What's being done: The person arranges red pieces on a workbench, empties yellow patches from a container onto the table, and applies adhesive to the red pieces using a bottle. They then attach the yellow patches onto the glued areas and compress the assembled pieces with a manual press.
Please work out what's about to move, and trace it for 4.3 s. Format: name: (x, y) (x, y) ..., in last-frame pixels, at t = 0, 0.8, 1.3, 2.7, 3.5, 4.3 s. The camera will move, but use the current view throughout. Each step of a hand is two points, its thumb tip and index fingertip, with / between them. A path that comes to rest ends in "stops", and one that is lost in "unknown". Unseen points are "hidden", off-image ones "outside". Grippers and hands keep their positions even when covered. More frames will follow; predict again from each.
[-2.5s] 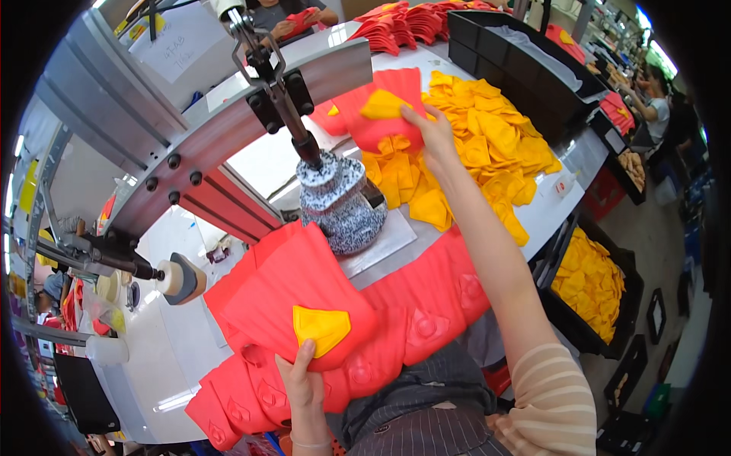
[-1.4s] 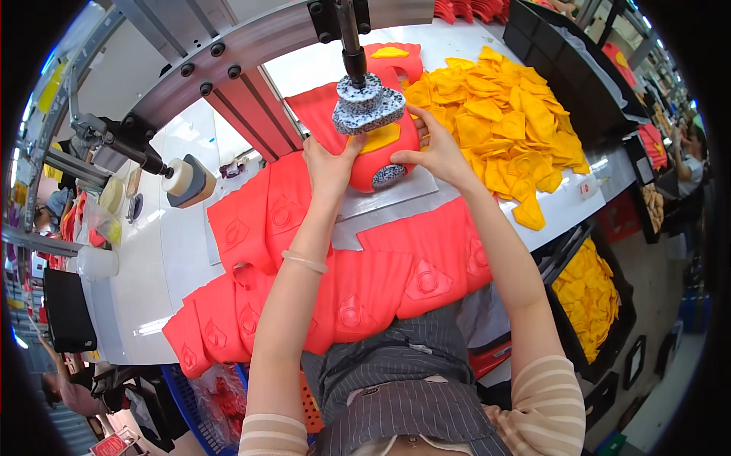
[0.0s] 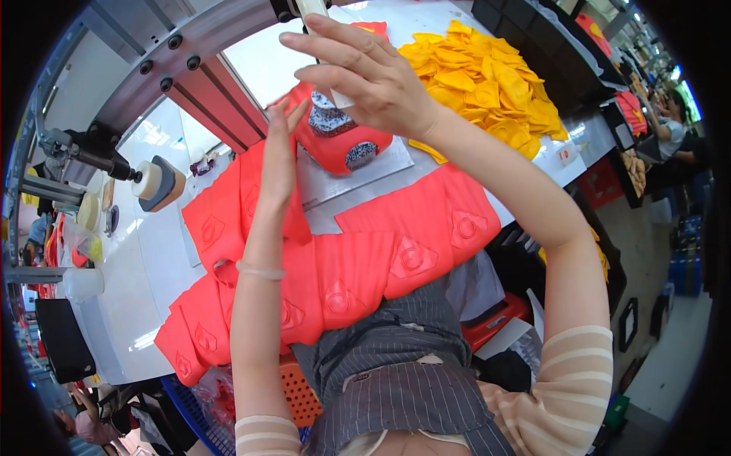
red cape piece: (215, 222) (220, 232) (225, 280) (303, 232) (291, 231) (260, 231)
yellow shield-shaped patch: hidden hidden (376, 196) (343, 261) (315, 277) (272, 272)
white-handled press lever: (326, 51) (335, 37) (335, 37) (335, 37) (335, 37) outside
left hand: (267, 112)/(295, 102) (189, 247)/(202, 237) (206, 321)/(220, 291) (324, 272)/(313, 249) (295, 289)/(275, 254) (249, 284)/(240, 256)
right hand: (325, 82)/(312, 73) (435, 143)/(428, 125) (398, 196)/(395, 170) (370, 274)/(372, 236) (329, 290)/(325, 231) outside

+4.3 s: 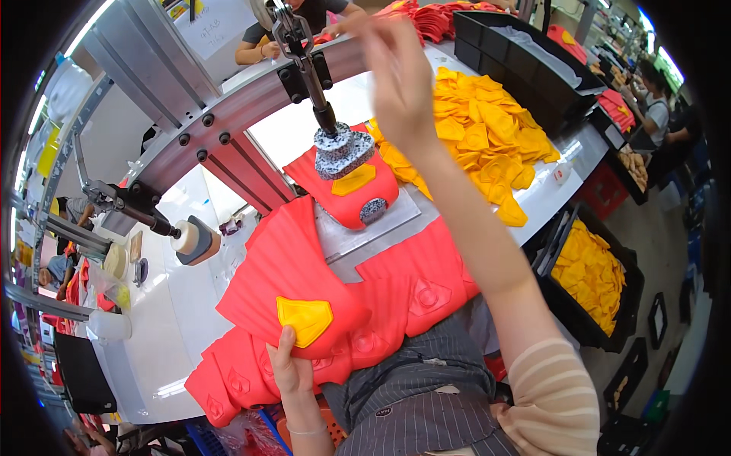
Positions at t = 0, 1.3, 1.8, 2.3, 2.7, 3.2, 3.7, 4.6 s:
red cape piece with yellow patch: (348, 186) (346, 181) (385, 151) (336, 96) (347, 100) stops
red cape piece: (291, 283) (312, 269) (312, 266) (311, 264) (318, 264) (360, 197) (349, 182) (334, 190)
yellow shield-shaped patch: (304, 318) (341, 291) (336, 288) (331, 286) (335, 284) (375, 202) (363, 177) (362, 201)
white-handled press lever: (263, 9) outside outside outside hidden hidden hidden (342, 120)
left hand: (283, 328)/(274, 305) (300, 310)/(293, 291) unknown
right hand: (359, 54)/(356, 42) (366, 179)/(387, 165) (397, 147)/(413, 135) (349, 79)/(363, 78) (378, 74)/(374, 81) (412, 210)/(403, 204) (368, 193)/(382, 160) (294, 118)/(297, 84)

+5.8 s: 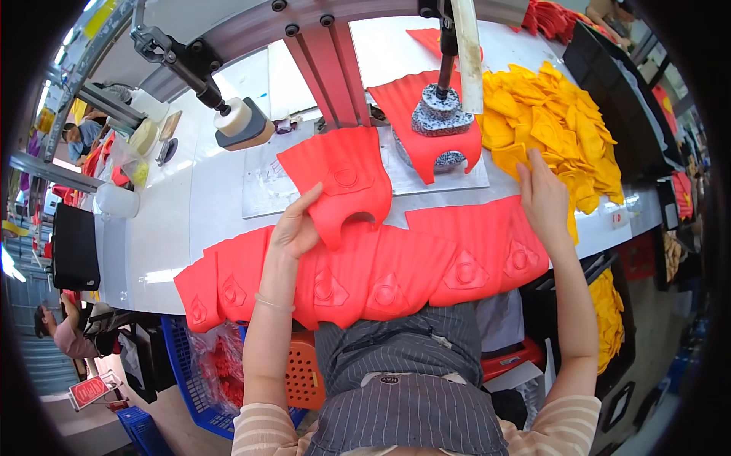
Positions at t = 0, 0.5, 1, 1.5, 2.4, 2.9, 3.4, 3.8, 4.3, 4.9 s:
red cape piece: (340, 180) (362, 213) (388, 222) (382, 215) (388, 212) (352, 204) (352, 211) (374, 211) (373, 221) (356, 202)
yellow shield-shaped patch: (511, 160) (438, 189) (417, 245) (405, 249) (402, 253) (355, 241) (359, 248) (386, 245) (383, 254) (367, 236)
white-handled press lever: (468, 57) (468, 57) (468, 57) (468, 57) (468, 57) (467, 65) outside outside hidden hidden
left hand: (316, 185)/(333, 179) (328, 240)/(346, 219) (387, 272)/(399, 242) (388, 259)/(383, 237) (382, 261)/(377, 238) (336, 250)/(337, 225) (338, 256)/(336, 231) (365, 252)/(360, 227) (366, 259)/(355, 228) (356, 244)/(352, 223)
right hand: (522, 169)/(525, 161) (468, 198)/(463, 178) (446, 248)/(446, 227) (428, 262)/(432, 237) (416, 274)/(413, 235) (511, 117)/(495, 100) unknown

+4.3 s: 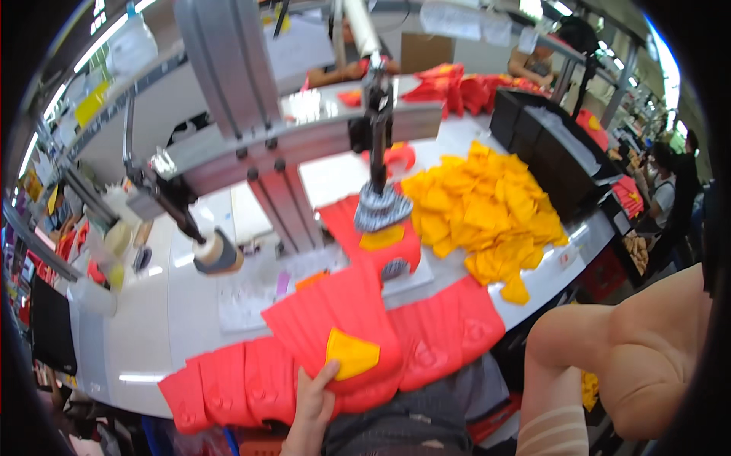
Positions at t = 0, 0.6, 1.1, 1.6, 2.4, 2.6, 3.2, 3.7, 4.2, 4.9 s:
red cape piece: (371, 237) (371, 237) (382, 235) (430, 155) (402, 155) stops
red cape piece: (337, 328) (319, 314) (318, 321) (335, 303) (364, 275) (385, 243) (378, 237) (372, 240) stops
yellow shield-shaped patch: (383, 238) (383, 238) (381, 237) (431, 146) (397, 141) (389, 140) stops
yellow shield-shaped patch: (351, 355) (334, 341) (333, 345) (349, 330) (375, 289) (396, 249) (387, 233) hidden hidden hidden
white-handled press lever: (361, 25) (361, 25) (361, 25) (361, 25) (361, 25) (369, 42) (397, 112) (423, 197) (390, 184) (390, 184)
left hand: (336, 361)/(322, 336) (325, 350)/(319, 332) (321, 354)/(311, 336) (330, 337)/(323, 320) (360, 292)/(351, 277) (383, 251)/(363, 235) (376, 231)/(341, 226) (341, 205)/(345, 197) (303, 257)/(300, 237) (172, 414)/(168, 416)
right hand: (639, 288)/(635, 262) (606, 223)/(597, 189) (394, 232)/(422, 215) (446, 150)/(453, 149) (433, 242)/(430, 244) (419, 276)/(420, 254) (427, 186)/(443, 168) (379, 172)/(400, 129) (451, 206)/(456, 184) (501, 240)/(499, 236)

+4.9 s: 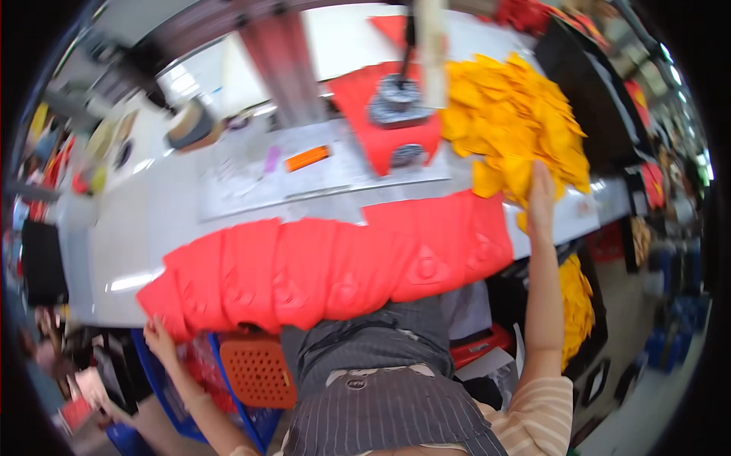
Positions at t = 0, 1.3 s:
red cape piece: (162, 306) (248, 241)
yellow shield-shaped patch: (520, 179) (434, 198)
left hand: (156, 314)/(153, 316) (224, 281)/(228, 249)
right hand: (539, 166)/(535, 161) (454, 208)/(454, 177)

